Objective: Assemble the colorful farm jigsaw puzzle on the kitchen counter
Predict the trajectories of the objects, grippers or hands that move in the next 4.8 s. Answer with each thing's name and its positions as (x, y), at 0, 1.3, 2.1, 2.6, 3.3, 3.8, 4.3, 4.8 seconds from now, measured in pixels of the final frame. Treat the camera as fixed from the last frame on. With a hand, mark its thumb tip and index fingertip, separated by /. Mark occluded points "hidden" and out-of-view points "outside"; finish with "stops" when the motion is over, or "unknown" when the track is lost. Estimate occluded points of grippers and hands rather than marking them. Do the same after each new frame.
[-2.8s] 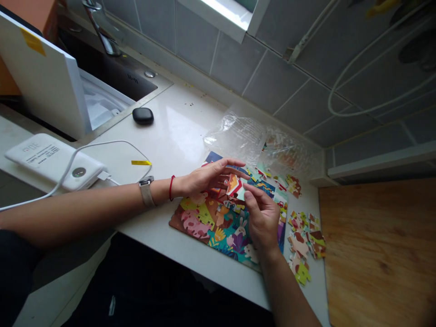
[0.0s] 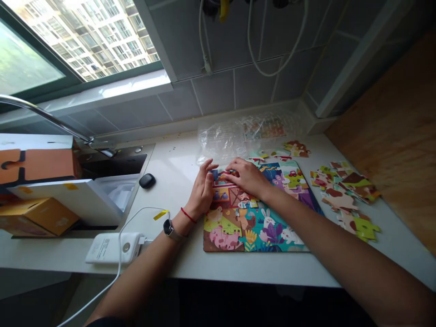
left hand: (210, 173)/(213, 160) (180, 164)/(204, 161) (182, 164)/(206, 164) (209, 173)/(218, 166) (236, 204)/(231, 172) (212, 176)/(217, 167) (218, 179)/(224, 179) (217, 179)/(224, 179)
right hand: (223, 176)/(223, 173) (234, 163)/(229, 163) (234, 163)/(228, 164) (223, 170)/(220, 164) (206, 191)/(208, 184) (312, 170)/(309, 172) (301, 158)/(298, 148) (293, 158)/(301, 148)

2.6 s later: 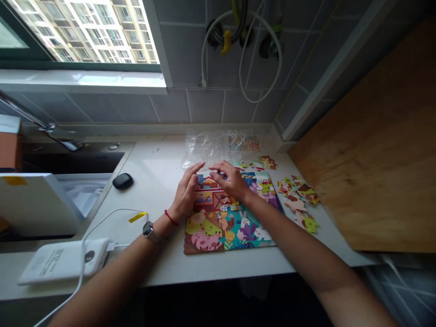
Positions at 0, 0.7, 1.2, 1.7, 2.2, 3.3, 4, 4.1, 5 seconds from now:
brown and yellow puzzle piece: (268, 163) (268, 163) (268, 163) (270, 163) (273, 166) (281, 162) hidden hidden hidden
mint and yellow puzzle piece: hidden hidden hidden hidden hidden hidden (236, 165) (236, 165) (224, 171)
left hand: (198, 176)/(205, 170) (219, 206)/(218, 176) (200, 179)/(204, 172) (205, 182)/(210, 183) (204, 182)/(210, 183) (205, 182)/(210, 183) (204, 181)/(209, 182) (204, 180)/(209, 182) (183, 170)/(198, 171)
right hand: (210, 174)/(207, 169) (193, 193)/(195, 187) (278, 179)/(276, 181) (271, 170)/(269, 162) (265, 170)/(271, 162) (276, 165)/(275, 159) (238, 172)/(234, 158) (239, 172)/(233, 158) (227, 169)/(229, 166)

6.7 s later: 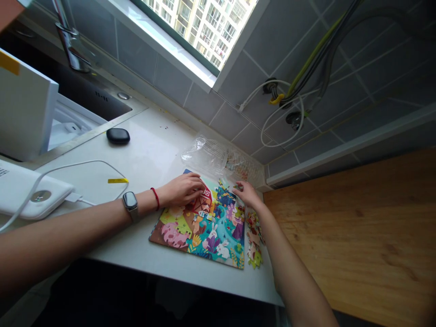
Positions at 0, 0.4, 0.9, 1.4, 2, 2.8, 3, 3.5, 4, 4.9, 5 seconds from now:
pale green corner puzzle piece: hidden (237, 189) (233, 179) (189, 173) (187, 170) hidden hidden hidden hidden (211, 182) (211, 182)
left hand: (203, 194)/(205, 195) (196, 166)/(198, 173) (186, 156)/(193, 162) (181, 149)/(190, 158) (181, 150)/(190, 160) (195, 163)/(201, 170) (201, 179)/(207, 174) (200, 191)/(206, 180) (200, 182)/(202, 171) (199, 172)/(198, 167) (200, 172)/(197, 167)
right hand: (233, 188)/(233, 183) (235, 192)/(237, 186) (232, 179)/(231, 176) (192, 172)/(191, 170) (191, 170)/(191, 167) (190, 191)/(189, 180) (191, 191)/(190, 178) (191, 194)/(191, 180) (213, 199)/(206, 192) (278, 233)/(266, 228) (284, 233)/(270, 229)

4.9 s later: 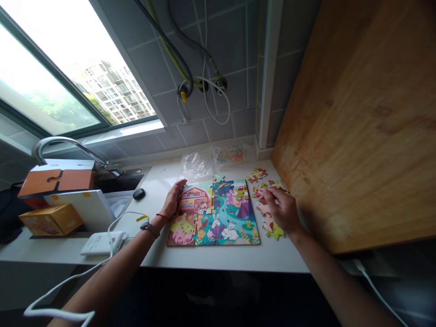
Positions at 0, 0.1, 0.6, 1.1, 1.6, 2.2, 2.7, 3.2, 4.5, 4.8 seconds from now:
cow face puzzle piece: (258, 193) (258, 193) (258, 193) (259, 191) (240, 178) (221, 206) stops
left hand: (176, 185)/(186, 181) (178, 184)/(184, 181) (231, 190)/(230, 174) (259, 196)/(264, 174) (240, 183)/(241, 175) (216, 213)/(216, 195) (215, 211)/(216, 197) (215, 211)/(216, 200) (261, 210)/(270, 197) (264, 214)/(269, 202)
right hand: (265, 191)/(259, 192) (271, 187)/(264, 191) (295, 181)/(275, 186) (293, 180)/(274, 185) (289, 180)/(273, 186) (277, 183)/(265, 190) (272, 184)/(262, 192) (270, 185)/(261, 193) (293, 182)/(277, 182) (290, 182)/(276, 183)

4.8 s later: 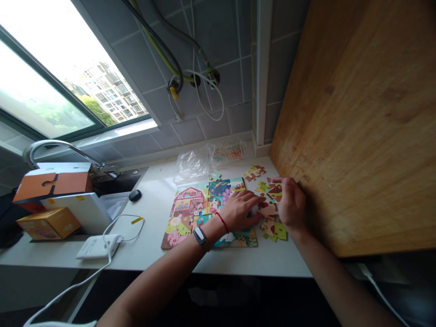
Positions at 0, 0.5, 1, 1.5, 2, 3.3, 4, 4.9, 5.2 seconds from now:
pink and white puzzle piece: (268, 210) (227, 233) (230, 225) (228, 209) stops
brown-spotted cow puzzle piece: (268, 225) (268, 225) (268, 225) (270, 224) (270, 225) (248, 216) (228, 225) stops
lime green puzzle piece: hidden hidden hidden hidden hidden (266, 189) (242, 204) (238, 200) (238, 202)
left hand: (261, 214)/(266, 201) (219, 239)/(224, 232) (227, 230)/(231, 223) (277, 237)/(281, 214) (274, 236)/(277, 214) (263, 219)/(257, 219) (257, 249)/(258, 250) (224, 248)/(229, 249) (227, 249)/(231, 250)
right hand: (287, 180)/(273, 181) (284, 179)/(270, 183) (285, 179)/(271, 183) (295, 178)/(279, 184) (293, 178)/(277, 185) (286, 177)/(273, 187) (246, 200)/(246, 198) (243, 200)/(243, 197) (244, 200)/(243, 197)

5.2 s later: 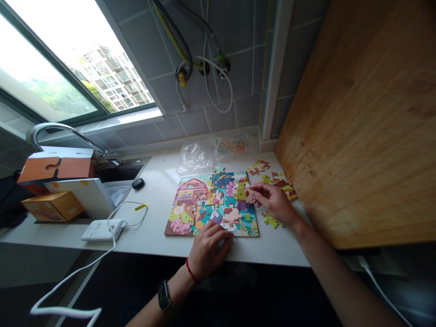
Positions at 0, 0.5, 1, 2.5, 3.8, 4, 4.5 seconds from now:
pink and white puzzle piece: (231, 201) (231, 201) (231, 201) (231, 201) (220, 196) stops
brown-spotted cow puzzle piece: (231, 215) (231, 215) (232, 214) (239, 202) (225, 200) stops
lime green puzzle piece: (242, 193) (242, 194) (242, 194) (242, 186) (207, 207) (208, 208) (210, 209)
left hand: (229, 238)/(233, 238) (230, 237)/(233, 239) (228, 236)/(235, 230) (220, 190)/(223, 188) (202, 204)/(211, 202) (206, 211)/(211, 202) (210, 216)/(212, 204)
right hand: (249, 192)/(247, 189) (248, 192)/(248, 191) (248, 193)/(249, 192) (253, 186)/(256, 188) (222, 216)/(217, 211) (219, 222)/(213, 215) (218, 221)/(216, 208)

